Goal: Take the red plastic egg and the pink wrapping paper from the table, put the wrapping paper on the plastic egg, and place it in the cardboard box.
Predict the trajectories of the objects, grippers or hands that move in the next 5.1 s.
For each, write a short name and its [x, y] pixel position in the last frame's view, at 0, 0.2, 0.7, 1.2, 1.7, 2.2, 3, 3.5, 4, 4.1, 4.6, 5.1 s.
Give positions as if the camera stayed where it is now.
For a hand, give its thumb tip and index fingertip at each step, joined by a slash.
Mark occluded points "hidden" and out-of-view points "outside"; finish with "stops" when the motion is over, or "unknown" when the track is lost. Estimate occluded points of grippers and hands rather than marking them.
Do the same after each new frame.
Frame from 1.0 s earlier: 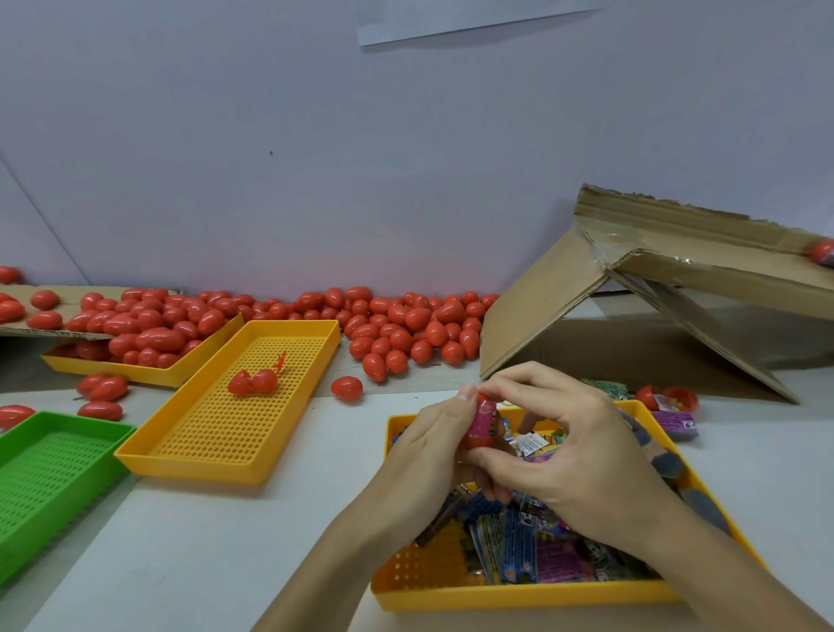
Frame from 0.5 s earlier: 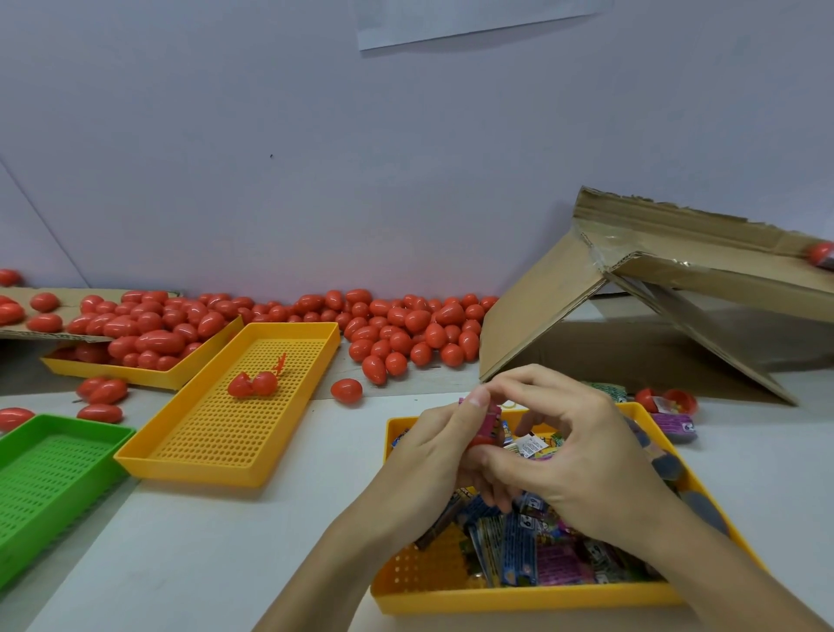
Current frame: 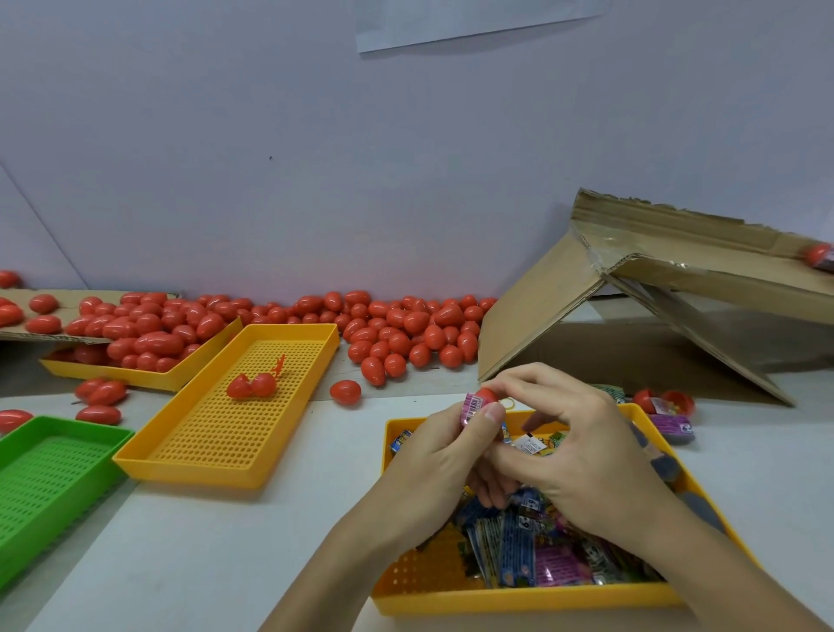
left hand: [506, 405]/[515, 445] [483, 392]/[517, 403] [480, 389]/[518, 402] [480, 382]/[532, 425] [497, 409]/[512, 419] [482, 393]/[510, 408] [504, 413]/[494, 399] [514, 426]/[502, 388] [497, 407]/[502, 384] [488, 401]/[497, 386] [487, 406]/[515, 406] [508, 414]/[519, 420]
right hand: [482, 434]/[471, 395] [480, 427]/[471, 389] [472, 437]/[470, 391] [481, 438]/[467, 377] [473, 436]/[465, 405] [467, 439]/[461, 374] [495, 411]/[483, 385] [514, 412]/[496, 395] [514, 407]/[495, 393] [500, 410]/[489, 381] [471, 439]/[471, 380] [471, 438]/[465, 397]

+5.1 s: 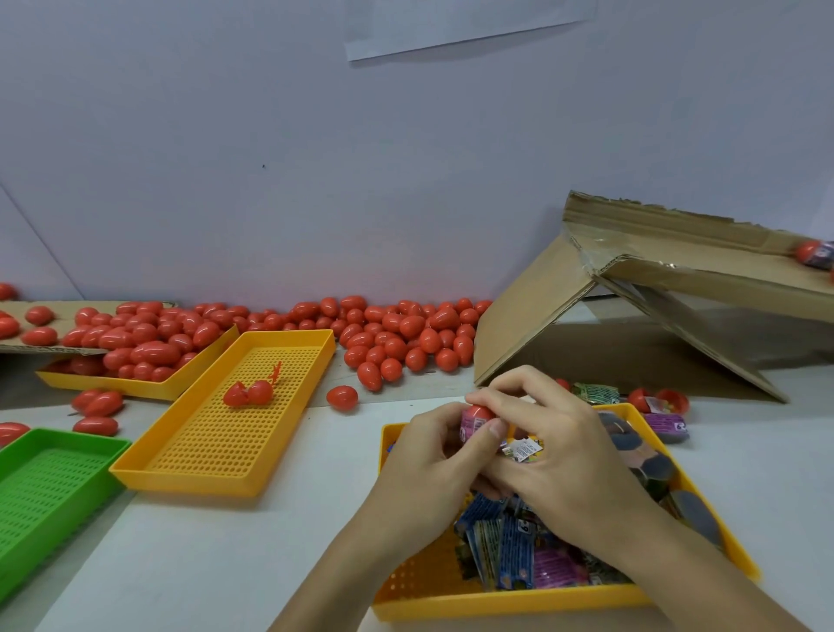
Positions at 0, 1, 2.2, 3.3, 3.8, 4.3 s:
red plastic egg with pink wrapper: [478, 425] [482, 402] [480, 413] [516, 316] [617, 234] outside
left hand: [501, 417]/[514, 422] [464, 395]/[504, 410] [491, 408]/[469, 405] [523, 308]/[510, 325] [641, 201]/[605, 219] [615, 212]/[615, 204]
right hand: [466, 441]/[458, 401] [473, 432]/[476, 369] [464, 445]/[475, 393] [521, 372]/[520, 350] [517, 380]/[516, 359] [520, 382]/[517, 363]

